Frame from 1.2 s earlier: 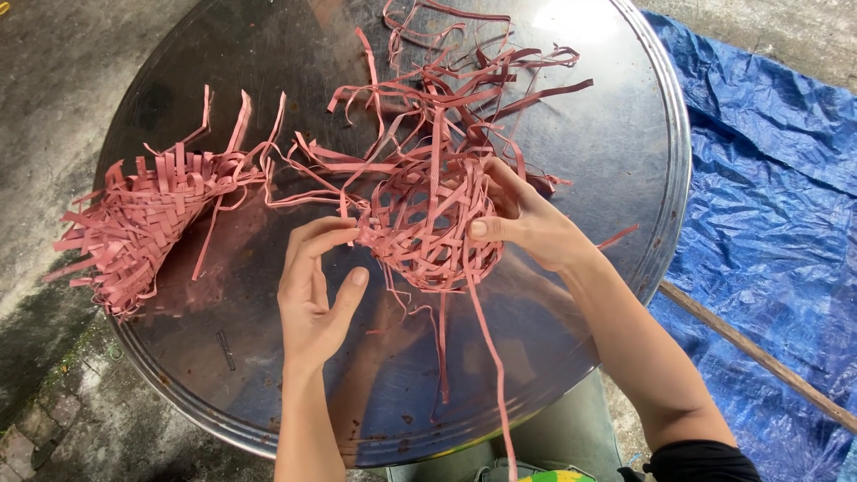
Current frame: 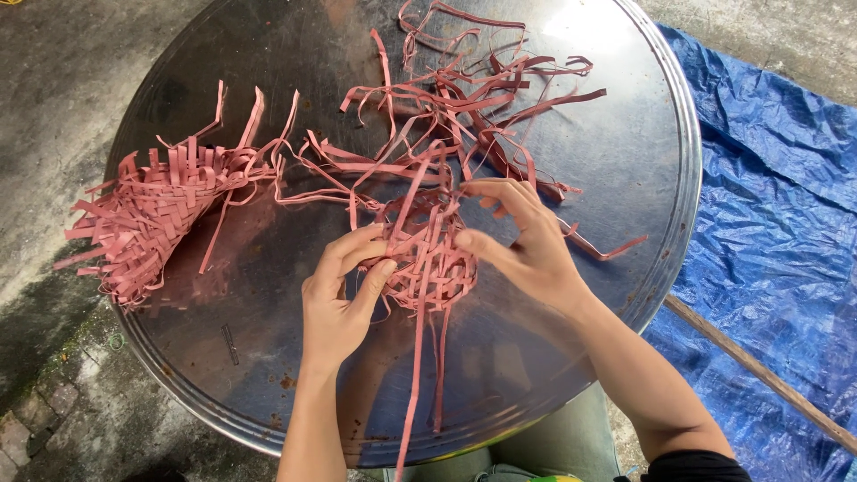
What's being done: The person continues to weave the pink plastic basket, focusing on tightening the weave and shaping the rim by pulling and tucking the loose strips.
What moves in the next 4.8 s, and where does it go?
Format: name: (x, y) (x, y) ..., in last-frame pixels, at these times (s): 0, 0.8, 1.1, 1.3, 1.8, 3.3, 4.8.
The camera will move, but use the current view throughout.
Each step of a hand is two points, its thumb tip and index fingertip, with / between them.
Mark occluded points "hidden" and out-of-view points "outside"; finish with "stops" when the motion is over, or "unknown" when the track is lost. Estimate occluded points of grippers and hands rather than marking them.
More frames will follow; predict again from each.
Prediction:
round open-weave pink basket: (426, 254) (434, 255) (410, 247) (369, 232) (261, 201) (368, 243) (433, 276)
long pink plastic strip: hidden hidden hidden hidden (491, 149) (496, 138) (367, 257)
left hand: (389, 265)/(375, 231) (397, 267)/(409, 232) (365, 255)/(371, 224) (324, 241)/(325, 214) (214, 240)/(189, 221) (314, 256)/(308, 231) (423, 293)/(419, 239)
right hand: (451, 246)/(462, 190) (483, 237)/(493, 214) (553, 166)/(555, 157) (588, 151)/(589, 146) (498, 169)/(519, 164) (532, 105)/(534, 118) (441, 268)/(427, 269)

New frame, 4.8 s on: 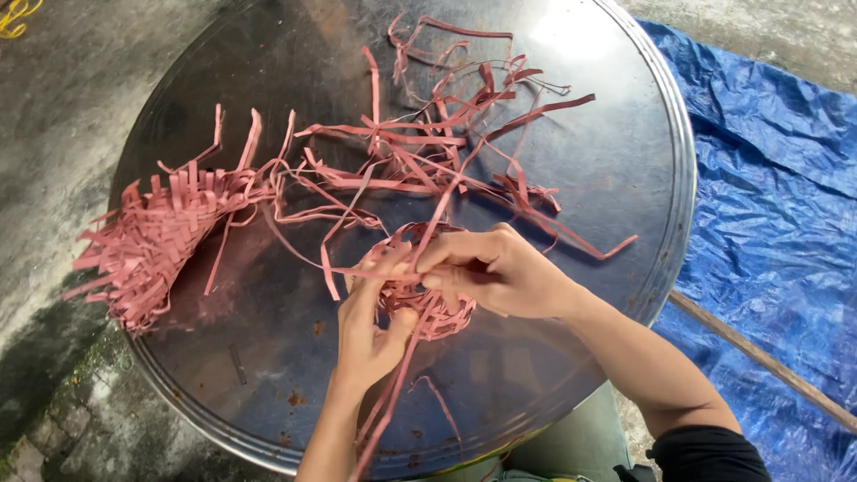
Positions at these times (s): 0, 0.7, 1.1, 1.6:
long pink plastic strip: (355, 272) (370, 281) (387, 264) (437, 185)
left hand: (413, 305)/(407, 251) (367, 284)/(391, 248) (424, 298)/(420, 257) (430, 308)/(429, 263)
right hand: (428, 280)/(414, 281) (473, 275)/(457, 289) (456, 278)/(454, 277) (465, 227)/(474, 230)

